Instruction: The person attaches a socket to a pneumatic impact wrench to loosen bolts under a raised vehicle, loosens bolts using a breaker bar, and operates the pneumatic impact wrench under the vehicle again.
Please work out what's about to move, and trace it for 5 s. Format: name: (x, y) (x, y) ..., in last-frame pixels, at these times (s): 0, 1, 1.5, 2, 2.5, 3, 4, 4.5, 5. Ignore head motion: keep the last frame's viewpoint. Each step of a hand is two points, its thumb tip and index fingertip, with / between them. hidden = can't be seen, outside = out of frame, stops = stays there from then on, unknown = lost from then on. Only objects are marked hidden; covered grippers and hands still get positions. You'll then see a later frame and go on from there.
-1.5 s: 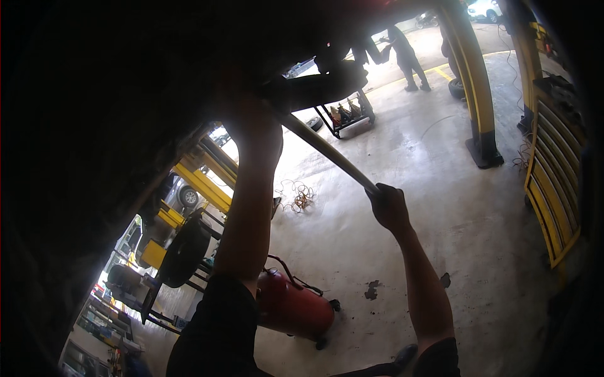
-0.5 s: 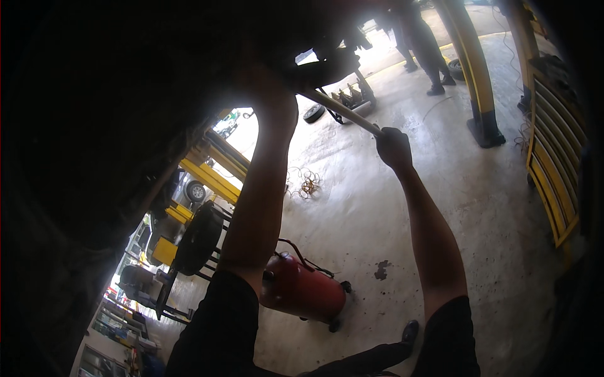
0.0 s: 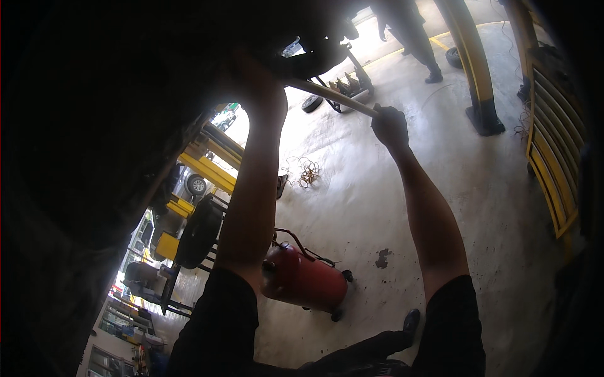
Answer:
long steel breaker bar: (321, 91) (348, 101) (360, 91) (372, 95) (339, 106) (348, 100) (343, 90) (354, 117) (358, 261)
left hand: (264, 55)/(239, 43) (274, 27)/(274, 32) unknown
right hand: (377, 111)/(377, 120) (393, 137)/(395, 137) (400, 135)/(391, 130) (393, 135)/(396, 140) (390, 144)/(393, 146) (393, 145)/(395, 132) (389, 145)/(392, 135) (390, 178)/(395, 175) (397, 324)/(399, 325)

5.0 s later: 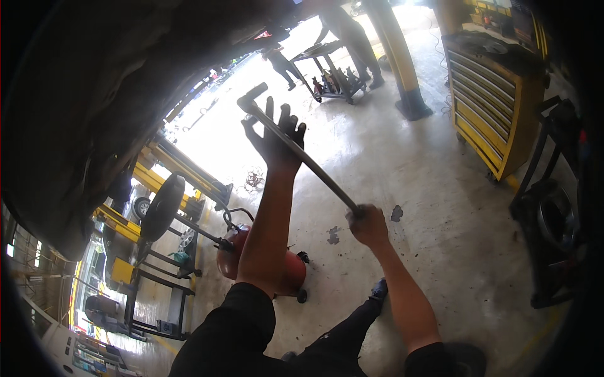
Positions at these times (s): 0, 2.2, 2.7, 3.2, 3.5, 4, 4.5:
long steel breaker bar: (306, 158) (403, 173) (443, 215) (465, 214) (467, 211) (468, 213) (464, 195)
dark metal socket: (258, 90) (362, 160) (401, 226) (427, 228) (433, 222) (441, 215) (434, 179)
left hand: (261, 116)/(283, 99) (398, 322)/(396, 325) (403, 252)/(404, 244) (423, 220)/(427, 220) (430, 214)/(433, 213) (443, 199)/(441, 200) (443, 166)/(440, 166)
right hand: (354, 212)/(357, 218) (431, 175)/(443, 177) (470, 199)/(478, 197) (485, 205)/(489, 198) (487, 208)/(490, 203) (484, 217)/(490, 212) (479, 207)/(487, 206)

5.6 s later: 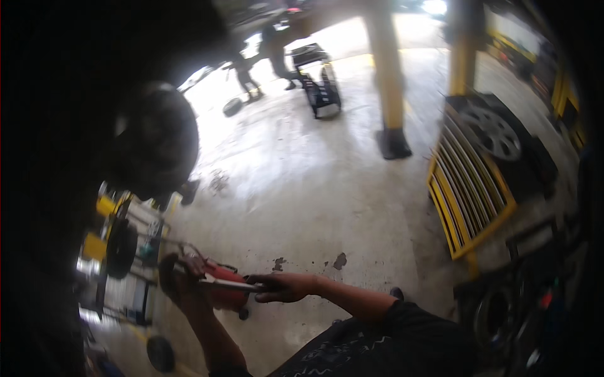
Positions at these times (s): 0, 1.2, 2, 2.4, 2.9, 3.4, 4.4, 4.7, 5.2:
long steel breaker bar: (222, 284) (440, 347) (395, 330) (314, 352) (175, 295) (144, 266) (140, 257) (128, 266) (127, 275)
dark metal socket: hidden hidden (386, 335) (299, 325) hidden hidden hidden hidden hidden
left hand: (180, 269)/(177, 251) (433, 315)/(428, 322) (398, 338)/(388, 331) (307, 344)/(302, 331) (113, 262)/(133, 267) (85, 149)/(80, 145) (97, 123)/(101, 119) (84, 130)/(91, 122) (97, 156)/(98, 148)
right hand: (261, 295)/(254, 288) (417, 337)/(411, 333) (390, 338)/(388, 338) (307, 352)/(298, 343) (227, 337)/(226, 332) (189, 312)/(195, 326) (179, 321)/(173, 326) (164, 331)/(158, 335) (149, 331)/(143, 325)

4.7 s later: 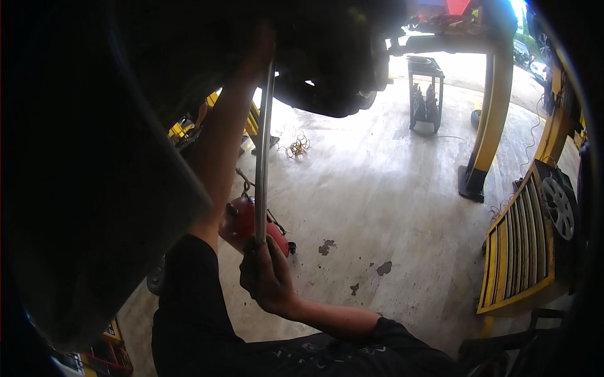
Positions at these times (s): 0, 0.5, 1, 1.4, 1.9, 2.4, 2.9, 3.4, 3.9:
long steel breaker bar: (262, 156) (249, 165) (246, 170) (223, 169) (233, 157) (230, 138) (234, 136) (222, 142) (283, 213)
left hand: (267, 14)/(273, 15) (272, 42)/(267, 40) (279, 35)/(279, 36) (270, 27)/(276, 35) (277, 22)/(288, 38) (279, 20)/(288, 30) (284, 22)/(284, 22) (280, 32)/(282, 17) (242, 143)/(250, 136)
right hand: (261, 244)/(248, 247) (243, 237)/(234, 228) (226, 268)/(237, 220) (193, 283)/(208, 210) (217, 252)/(227, 205) (202, 221)/(208, 195) (206, 213)/(203, 193) (209, 196)/(201, 190) (298, 246)/(294, 242)

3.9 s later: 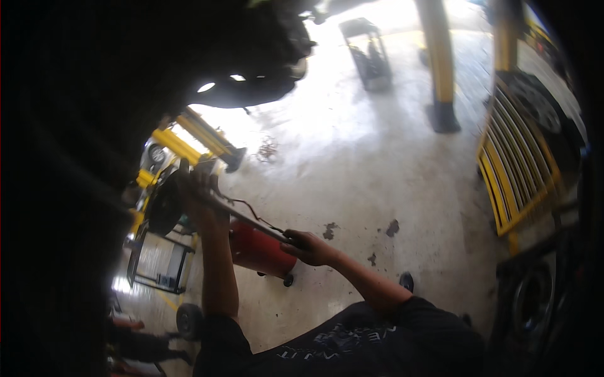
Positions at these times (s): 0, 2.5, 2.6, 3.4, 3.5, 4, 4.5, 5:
long steel breaker bar: (250, 221) (451, 174) (453, 182) (548, 207) (557, 206) (559, 172) (552, 166) (553, 136)
yellow tool chest drawer: hidden (480, 145) (481, 147) (489, 144) (492, 142) hidden hidden hidden
left hand: (181, 175)/(185, 165) (464, 147)/(465, 148) (461, 151)/(464, 151) (481, 160)/(481, 155) (481, 156)/(481, 150) (487, 92)/(488, 97) (507, 60)/(507, 62) (507, 69)/(511, 67)
right hand: (282, 246)/(277, 243) (473, 175)/(475, 183) (472, 176)/(475, 183) (569, 169)/(559, 183) (567, 177)/(560, 186) (567, 160)/(566, 158) (570, 169)/(571, 184) (554, 97)/(559, 109)

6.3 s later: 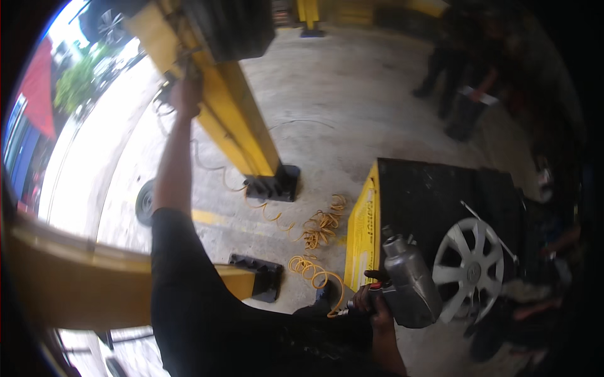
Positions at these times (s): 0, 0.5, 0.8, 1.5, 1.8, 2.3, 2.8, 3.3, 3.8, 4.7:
dark metal socket: hidden hidden hidden outside outside (519, 358) (514, 371) hidden hidden hidden
silver pneumatic impact wrench: (408, 281) (411, 330) (410, 344) outside outside outside (509, 344) outside hidden hidden
orange coiled air hose: (310, 267) (374, 309) (371, 323) outside outside (472, 349) (476, 369) outside hidden hidden
left hand: (194, 85)/(185, 79) (267, 93)/(271, 92) (356, 154)/(360, 152) (455, 373)/(450, 375) outside (528, 347)/(519, 356) (515, 372)/(513, 367) unknown
right hand: (379, 296)/(360, 296) (385, 333)/(395, 321) (390, 348)/(395, 344) outside outside outside/(494, 376) (502, 363)/(498, 357) outside unknown

